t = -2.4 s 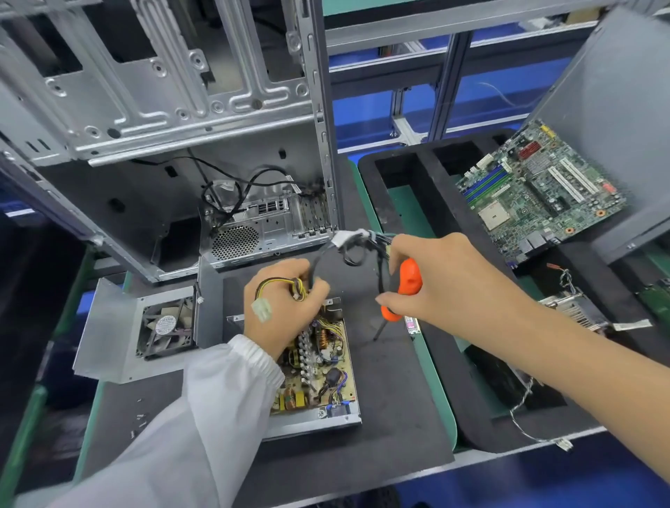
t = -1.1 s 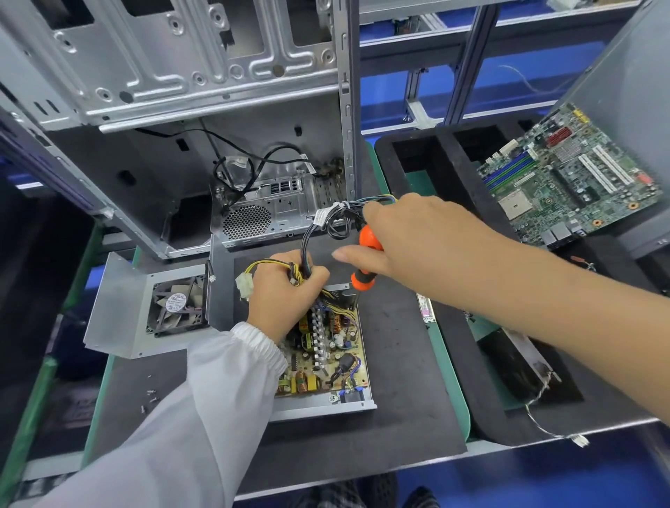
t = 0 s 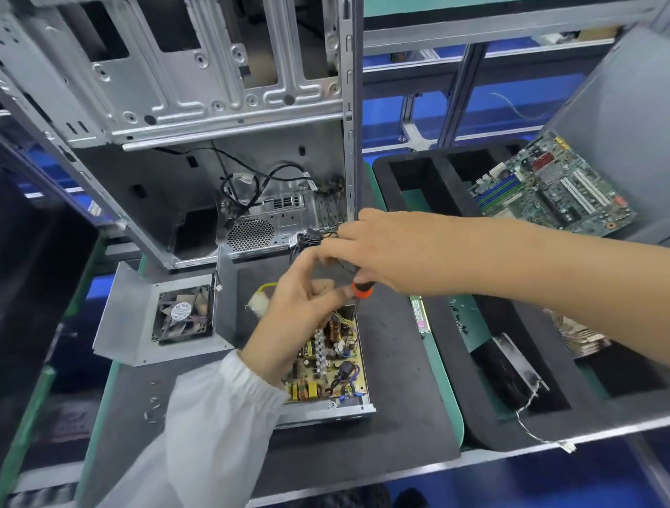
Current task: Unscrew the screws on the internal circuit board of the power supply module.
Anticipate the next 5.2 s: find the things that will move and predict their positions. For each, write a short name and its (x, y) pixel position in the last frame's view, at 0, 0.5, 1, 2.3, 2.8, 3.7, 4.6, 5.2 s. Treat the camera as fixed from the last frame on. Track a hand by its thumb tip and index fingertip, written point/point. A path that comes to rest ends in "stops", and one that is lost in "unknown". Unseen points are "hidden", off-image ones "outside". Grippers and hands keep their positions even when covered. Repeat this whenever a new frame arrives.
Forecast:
orange and black screwdriver: (363, 287) (365, 279) hidden (351, 277) (354, 293) (354, 287) (368, 278) (412, 285)
yellow and black power cable bundle: (309, 243) (325, 259) stops
left hand: (350, 288)/(345, 270) (380, 286)/(366, 283) (370, 295)/(368, 293) (366, 303)/(363, 288) (371, 303)/(354, 302) (375, 301)/(360, 293) (344, 286)/(349, 284) (360, 281)/(355, 279)
right hand: (350, 275)/(326, 255) (341, 252)/(350, 236) (333, 262)/(356, 241) (336, 309)/(329, 262) (333, 262)/(343, 249) (350, 277)/(337, 259) (372, 275)/(351, 263) (406, 284)/(414, 265)

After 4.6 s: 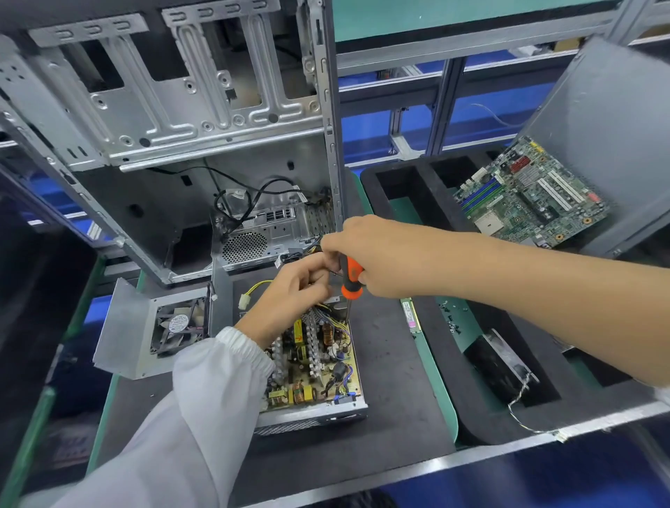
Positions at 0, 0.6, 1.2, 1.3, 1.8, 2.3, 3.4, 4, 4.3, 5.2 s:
orange and black screwdriver: (352, 278) (395, 282) (380, 381) stops
yellow power supply circuit board: (312, 362) (312, 362) (312, 362) (312, 362) (312, 362) (312, 362) (312, 362) (312, 362) (312, 362) (306, 344)
left hand: (332, 288)/(336, 285) (348, 284)/(343, 282) (318, 273)/(317, 283) (317, 274)/(316, 284) (318, 272)/(316, 283) (317, 270)/(316, 282) (150, 404)/(166, 375) (92, 388)/(157, 372) (113, 373)/(162, 371) (240, 334)/(240, 362)
right hand: (357, 275)/(336, 265) (390, 283)/(397, 264) (344, 316)/(344, 313) (342, 311)/(339, 310) (348, 313)/(344, 320) (348, 317)/(347, 321) (192, 324)/(194, 344) (229, 361)/(227, 380) (305, 342)/(309, 352) (308, 322)/(325, 335)

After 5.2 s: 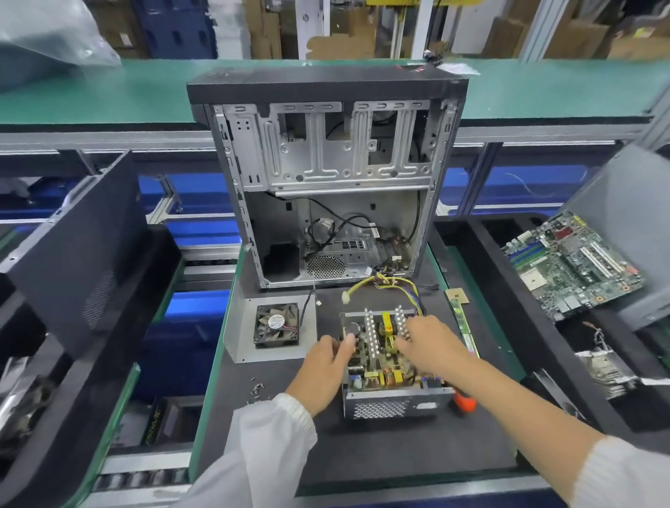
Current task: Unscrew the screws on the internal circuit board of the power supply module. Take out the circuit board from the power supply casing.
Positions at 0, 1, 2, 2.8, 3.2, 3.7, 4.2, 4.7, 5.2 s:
yellow power supply circuit board: (387, 354) (409, 340) (404, 288) (447, 303) (453, 336) (434, 405) (431, 429) (405, 406) (421, 387)
perforated metal power supply casing: (396, 382) (390, 378) (391, 364) (365, 318) (366, 307) (368, 287) (368, 287) (401, 311) (375, 304)
yellow and black power cable bundle: (393, 283) (393, 283) (472, 293) (506, 238) (507, 260) (460, 298) (457, 318) (436, 306) (430, 305)
left hand: (351, 334)/(343, 358) (362, 402)/(366, 397) (370, 393)/(372, 386) (356, 352)/(361, 349) (339, 338)/(348, 324) (431, 285)/(431, 299) (442, 312)/(446, 311) (399, 332)/(385, 332) (378, 329)/(367, 331)
right hand: (398, 334)/(418, 345) (431, 335)/(446, 350) (411, 300)/(408, 302) (478, 297)/(476, 317) (484, 321)/(497, 337) (458, 381)/(484, 396) (446, 415)/(464, 420) (419, 390)/(432, 399) (405, 289)/(430, 295)

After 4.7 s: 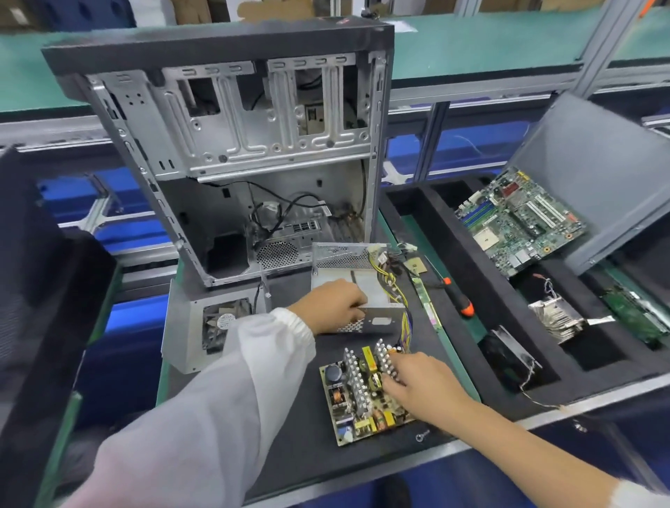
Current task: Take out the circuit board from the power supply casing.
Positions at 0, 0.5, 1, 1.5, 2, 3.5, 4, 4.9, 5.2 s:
orange and black screwdriver: (454, 293) (454, 293) (454, 293) (454, 293) hidden (448, 268) (562, 261) hidden hidden
yellow power supply circuit board: (366, 392) (378, 371) stops
perforated metal power supply casing: (356, 291) (328, 288) (328, 287) (326, 287) (341, 281) (340, 280) (334, 288) stops
yellow and black power cable bundle: (392, 281) (387, 280) (408, 276) (400, 244) (382, 265) (374, 261) stops
left hand: (357, 313)/(343, 315) (336, 313)/(323, 318) (341, 309)/(330, 316) (340, 310)/(326, 317) (377, 307)/(362, 291) (401, 299)/(393, 296) (499, 259)/(499, 273) outside outside
right hand: (382, 370)/(396, 376) (360, 267)/(387, 269) (395, 242)/(402, 244) (388, 244)/(398, 220) (377, 269)/(397, 253) (458, 295)/(451, 287) (488, 257)/(479, 259) outside outside

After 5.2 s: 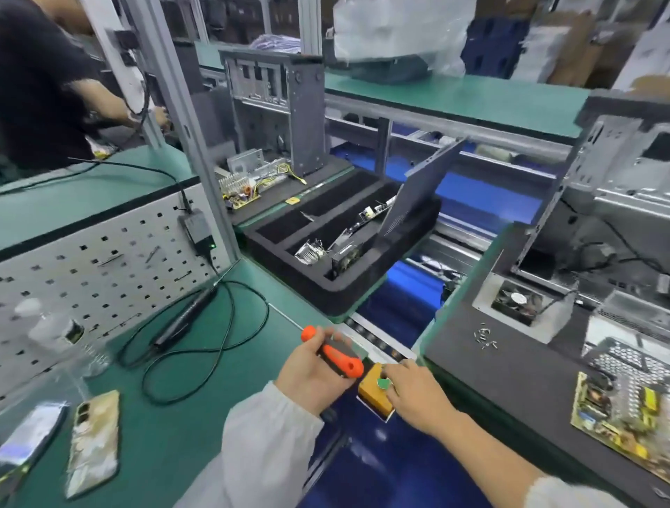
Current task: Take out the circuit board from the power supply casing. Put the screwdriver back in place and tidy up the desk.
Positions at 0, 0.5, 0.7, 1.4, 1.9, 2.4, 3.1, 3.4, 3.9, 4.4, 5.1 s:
orange and black screwdriver: (331, 351) (324, 341) (340, 341) outside hidden hidden hidden hidden hidden hidden hidden
left hand: (326, 330)/(335, 337) (330, 330)/(329, 333) (345, 326)/(349, 331) outside unknown
right hand: (389, 384)/(382, 375) (388, 403)/(382, 379) (385, 393)/(383, 371) outside outside unknown

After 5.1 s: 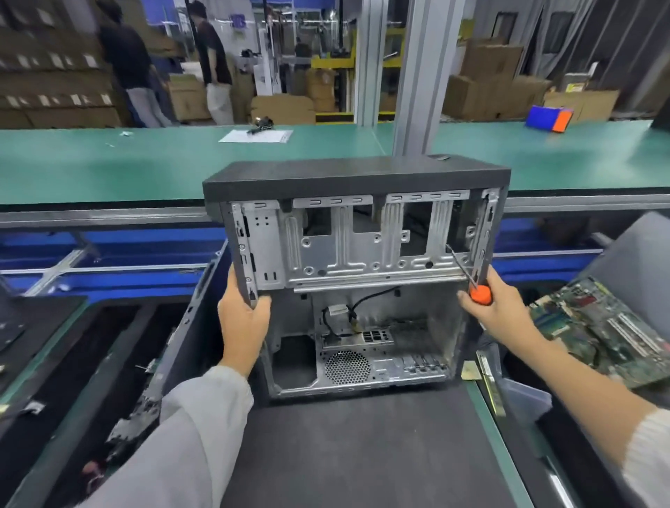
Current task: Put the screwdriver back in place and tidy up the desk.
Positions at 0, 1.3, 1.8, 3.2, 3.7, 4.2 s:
orange and black screwdriver: (479, 292) (396, 404) (255, 466) (211, 491) (206, 494) (190, 488)
open computer tower case: (361, 274) (359, 294) stops
left hand: (262, 296)/(248, 255) (369, 413)/(371, 397) (220, 419)/(251, 429) (179, 443)/(206, 454) (172, 447)/(199, 457) (156, 445)/(185, 449)
right hand: (457, 296)/(464, 272) (394, 410)/(402, 413) outside outside outside outside

